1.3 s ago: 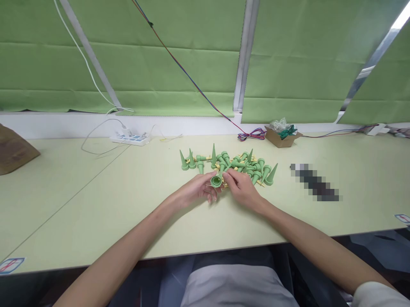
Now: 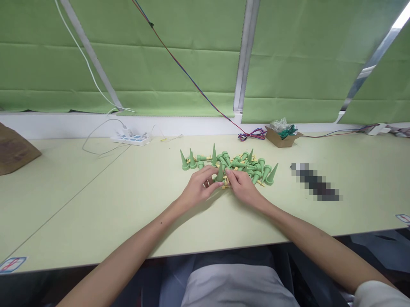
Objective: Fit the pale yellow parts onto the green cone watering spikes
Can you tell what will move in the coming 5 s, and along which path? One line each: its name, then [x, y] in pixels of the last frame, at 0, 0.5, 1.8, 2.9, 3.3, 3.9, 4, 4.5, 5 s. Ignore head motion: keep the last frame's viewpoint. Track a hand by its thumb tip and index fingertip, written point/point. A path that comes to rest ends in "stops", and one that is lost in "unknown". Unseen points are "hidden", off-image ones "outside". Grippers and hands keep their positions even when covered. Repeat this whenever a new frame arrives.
left hand: [223, 182]/[223, 176] [221, 179]/[221, 174] [221, 172]/[216, 190] [223, 179]/[218, 175] [223, 176]/[220, 184] [217, 168]/[222, 184] [218, 170]/[222, 184] [225, 185]/[225, 180] [225, 185]/[222, 179]

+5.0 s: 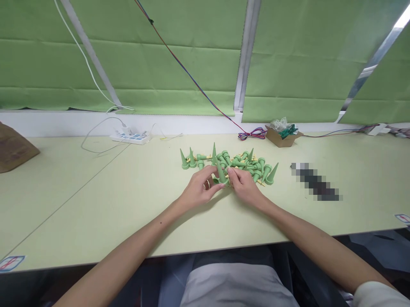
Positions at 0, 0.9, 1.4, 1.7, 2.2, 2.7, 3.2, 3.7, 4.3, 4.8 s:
left hand: [225, 185]/[222, 178] [218, 169]/[215, 189] [220, 170]/[222, 191] [221, 173]/[220, 189] [224, 182]/[220, 176] [222, 176]/[218, 180] [218, 168]/[222, 182] [217, 168]/[222, 183] [224, 182]/[225, 182] [224, 181]/[221, 178]

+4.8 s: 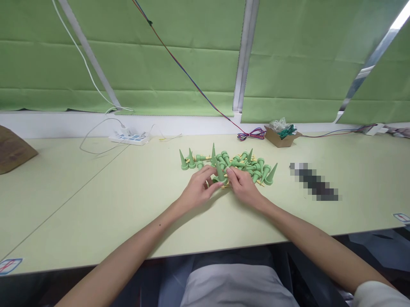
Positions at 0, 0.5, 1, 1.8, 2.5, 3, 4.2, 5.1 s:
left hand: [223, 182]/[221, 179] [215, 167]/[213, 187] [220, 169]/[218, 190] [224, 182]/[219, 176] [222, 177]/[213, 187] [216, 166]/[221, 187] [218, 171]/[218, 190] [223, 182]/[220, 183]

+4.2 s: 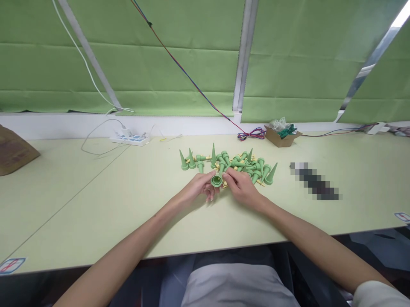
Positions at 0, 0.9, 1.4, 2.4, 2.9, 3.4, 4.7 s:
green cone watering spike: [217, 180] [219, 177] [218, 175] [217, 173] [221, 172] [220, 175] [219, 177]
left hand: [217, 171]/[218, 190] [223, 182]/[220, 183] [224, 182]/[216, 184] [222, 179]/[221, 178] [215, 166]/[213, 182] [220, 171]/[220, 190] [224, 184]/[220, 179]

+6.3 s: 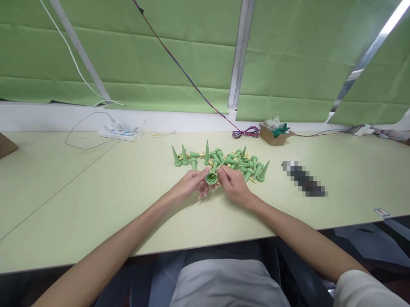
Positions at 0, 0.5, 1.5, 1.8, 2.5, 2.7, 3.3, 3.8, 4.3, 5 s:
left hand: [211, 169]/[212, 188] [216, 179]/[215, 181] [208, 165]/[207, 188] [214, 170]/[212, 189] [217, 182]/[212, 177] [216, 182]/[214, 176] [217, 181]/[212, 185] [213, 171]/[213, 186] [215, 180]/[211, 185] [215, 179]/[213, 178]

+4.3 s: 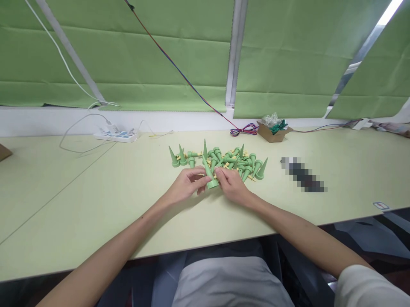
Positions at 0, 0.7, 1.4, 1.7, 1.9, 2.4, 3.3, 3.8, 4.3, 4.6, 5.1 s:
left hand: [213, 180]/[209, 185] [213, 179]/[211, 178] [209, 170]/[205, 192] [210, 171]/[211, 190] [211, 173]/[205, 192] [215, 180]/[208, 183] [216, 175]/[216, 167] [216, 176]/[216, 166] [216, 176]/[216, 166] [215, 177]/[216, 167] [216, 179]/[215, 169]
right hand: [215, 169]/[222, 183] [216, 166]/[223, 182] [216, 168]/[221, 180] [216, 170]/[221, 181] [216, 170]/[220, 181] [217, 169]/[221, 182] [213, 170]/[219, 185] [210, 173]/[220, 186] [211, 171]/[224, 183] [209, 172]/[218, 187] [208, 173]/[213, 191]

